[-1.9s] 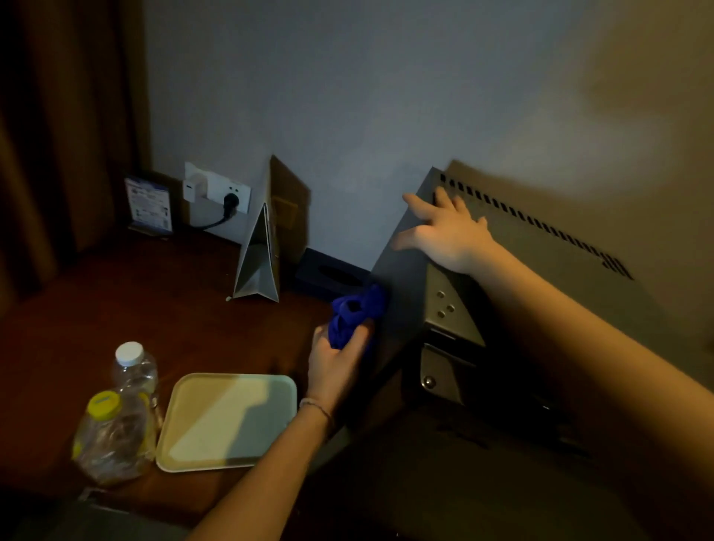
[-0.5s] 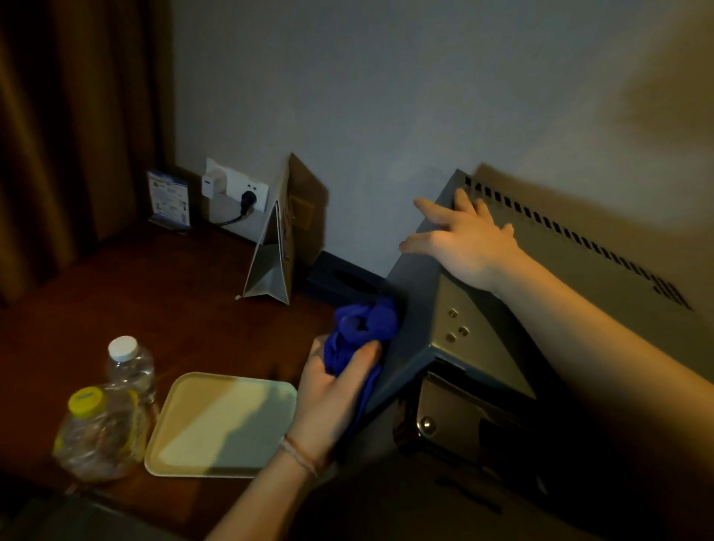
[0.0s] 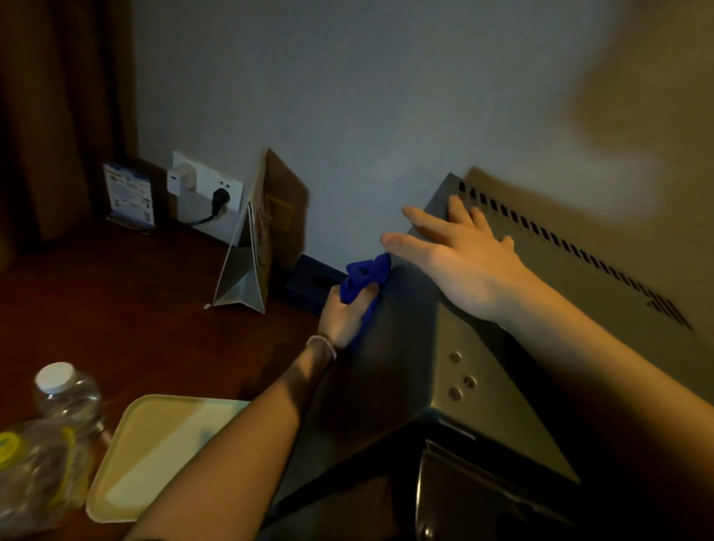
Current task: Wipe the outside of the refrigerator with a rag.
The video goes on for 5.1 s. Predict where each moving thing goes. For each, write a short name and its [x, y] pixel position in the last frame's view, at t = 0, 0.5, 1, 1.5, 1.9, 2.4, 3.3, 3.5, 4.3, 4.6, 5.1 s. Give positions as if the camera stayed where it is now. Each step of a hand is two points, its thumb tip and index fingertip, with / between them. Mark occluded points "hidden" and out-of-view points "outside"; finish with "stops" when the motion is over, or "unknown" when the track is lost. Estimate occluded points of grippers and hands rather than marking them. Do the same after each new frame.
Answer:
blue rag: [365, 281] [340, 315] [291, 420] [270, 467] [296, 408] [335, 326] [332, 350] [311, 395] [385, 328] [436, 378] outside
left hand: [378, 282]/[373, 292] [350, 327]/[353, 334] [303, 440]/[297, 426] [281, 491]/[277, 472] [304, 421]/[296, 417] [346, 330]/[339, 339] [348, 384]/[336, 354] [327, 421]/[315, 397] [424, 373]/[391, 335] [475, 438]/[453, 370] outside
right hand: [383, 231]/[400, 199] [383, 236]/[399, 201] [383, 238]/[399, 203] [384, 234]/[400, 204] [381, 240]/[400, 202] [383, 235]/[400, 199] [398, 221]/[416, 186] [399, 223]/[417, 193] [493, 375]/[499, 301] outside/[552, 407] outside

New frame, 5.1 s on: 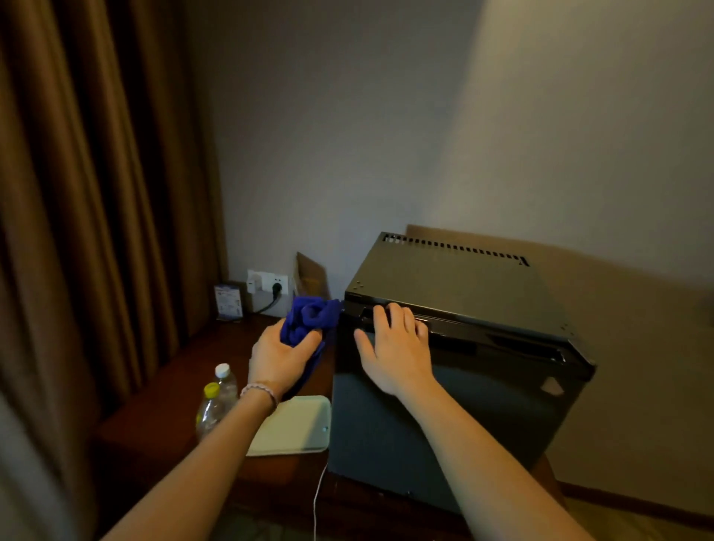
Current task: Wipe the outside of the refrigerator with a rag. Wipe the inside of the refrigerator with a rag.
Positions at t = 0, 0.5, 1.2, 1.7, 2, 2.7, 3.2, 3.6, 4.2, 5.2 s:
blue rag: [309, 323] [275, 354] [328, 431] [421, 490] outside outside [419, 480] [399, 424] [388, 426] [376, 422]
black mini refrigerator door: [452, 407] [445, 408] [457, 525] outside outside outside outside stops
left hand: [318, 330]/[310, 332] [284, 360]/[271, 362] [335, 442]/[321, 442] [435, 512]/[410, 496] outside outside [430, 493]/[406, 478] [406, 439]/[393, 427] [406, 441]/[401, 420] [353, 434]/[354, 420]
right hand: [359, 329]/[377, 305] [364, 323]/[375, 314] [421, 479]/[442, 507] outside outside outside [481, 519]/[482, 472] [417, 431]/[426, 411] [413, 437]/[422, 421] [371, 414]/[378, 390]

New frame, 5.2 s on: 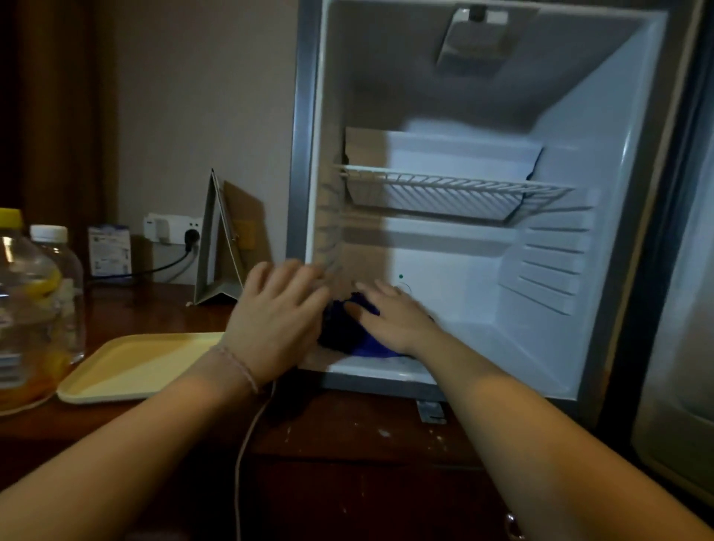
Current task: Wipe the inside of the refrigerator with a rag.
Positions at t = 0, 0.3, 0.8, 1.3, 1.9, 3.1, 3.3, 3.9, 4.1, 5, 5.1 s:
blue rag: [357, 329] [358, 329] [363, 337] [409, 353] [370, 324] [356, 340] [355, 330] [350, 348] [354, 331] [450, 327] [454, 328]
left hand: [321, 326]/[321, 291] [322, 316]/[298, 269] [319, 313]/[307, 278] [319, 310]/[311, 282] [310, 274]/[306, 256] [307, 269]/[302, 257] [306, 272]/[302, 256] stops
right hand: [348, 305]/[354, 281] [327, 319]/[347, 305] [335, 331]/[350, 326] [386, 346]/[400, 346] [340, 319]/[355, 308] [321, 333]/[343, 336] [315, 324]/[337, 326] [319, 338]/[338, 340] [319, 325]/[334, 328] [425, 319]/[448, 325] [433, 321]/[453, 326]

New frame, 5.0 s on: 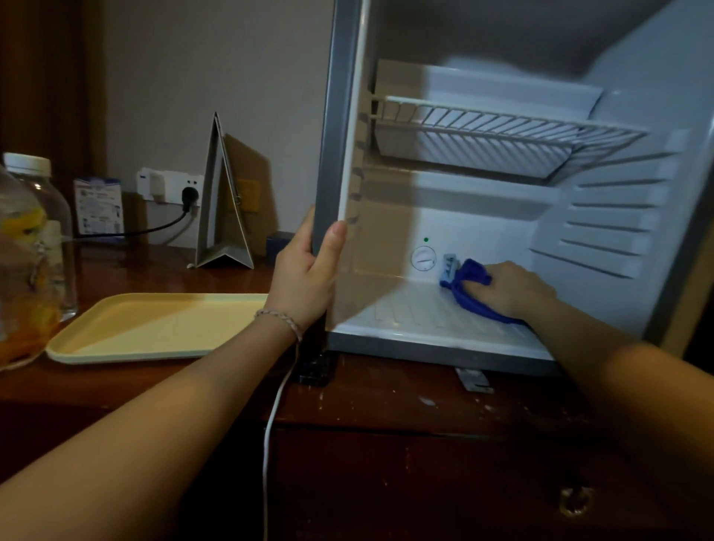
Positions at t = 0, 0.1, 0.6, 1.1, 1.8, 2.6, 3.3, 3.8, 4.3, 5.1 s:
blue rag: [480, 292] [485, 293] [515, 324] [388, 315] [497, 312] [385, 313] [407, 230] [404, 235] [401, 266] [386, 273]
left hand: [345, 219]/[323, 207] [343, 222]/[323, 211] [339, 222]/[327, 212] [337, 220]/[324, 210] [340, 222]/[326, 210] [338, 224]/[335, 215] [338, 226]/[341, 213] [336, 224]/[341, 212] stops
right hand: [456, 283]/[475, 291] [465, 285]/[481, 292] [486, 307]/[506, 318] [346, 302]/[362, 304] [466, 299]/[489, 310] [348, 317]/[349, 273] [378, 230]/[387, 204] [371, 241]/[377, 218] [369, 237]/[365, 234] [363, 270]/[377, 260]

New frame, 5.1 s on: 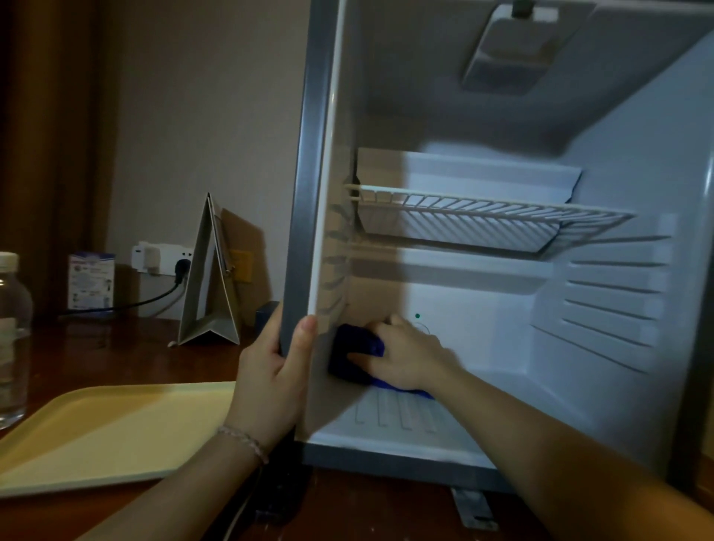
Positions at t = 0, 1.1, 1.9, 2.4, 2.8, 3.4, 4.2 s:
blue rag: [374, 357] [385, 327] [382, 334] [404, 326] [417, 323] [416, 327] [382, 322]
left hand: [308, 319]/[314, 299] [308, 320]/[316, 306] [309, 316]/[314, 305] [310, 325]/[319, 320] [310, 322]/[318, 313] [310, 323]/[320, 317] [309, 322]/[317, 307]
right hand: [348, 355]/[365, 341] [356, 337]/[367, 303] [359, 348]/[356, 314] [396, 321]/[404, 296] [411, 310]/[424, 291] [414, 305]/[425, 284] [379, 299]/[394, 283]

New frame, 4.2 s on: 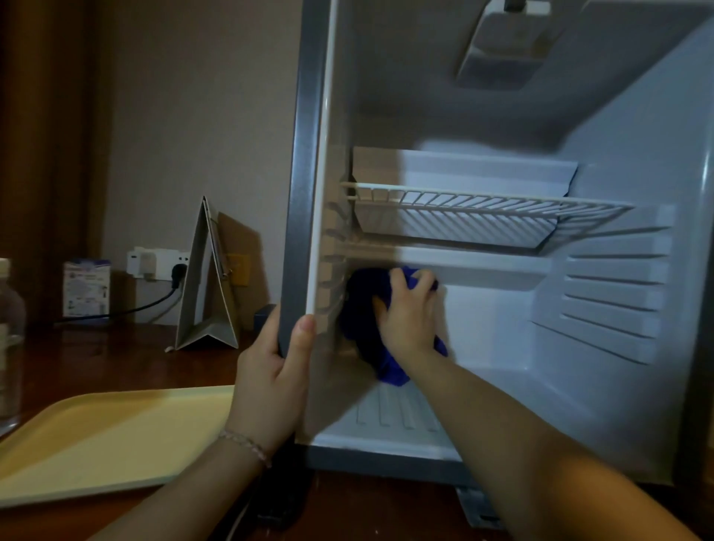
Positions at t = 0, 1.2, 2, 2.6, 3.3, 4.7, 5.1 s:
blue rag: [382, 321] [482, 344] [383, 342] [389, 342] [400, 359] [372, 366] [325, 410]
left hand: [307, 320]/[316, 306] [307, 319]/[309, 304] [305, 318]/[296, 293] [308, 316]/[305, 298] [309, 315]/[297, 295] [306, 319]/[315, 318] [303, 317]/[316, 325]
right hand: [378, 298]/[393, 281] [495, 338]/[501, 316] [380, 333]/[390, 310] [393, 342]/[400, 318] [379, 379]/[388, 329] [348, 344]/[356, 319] [348, 310]/[338, 301]

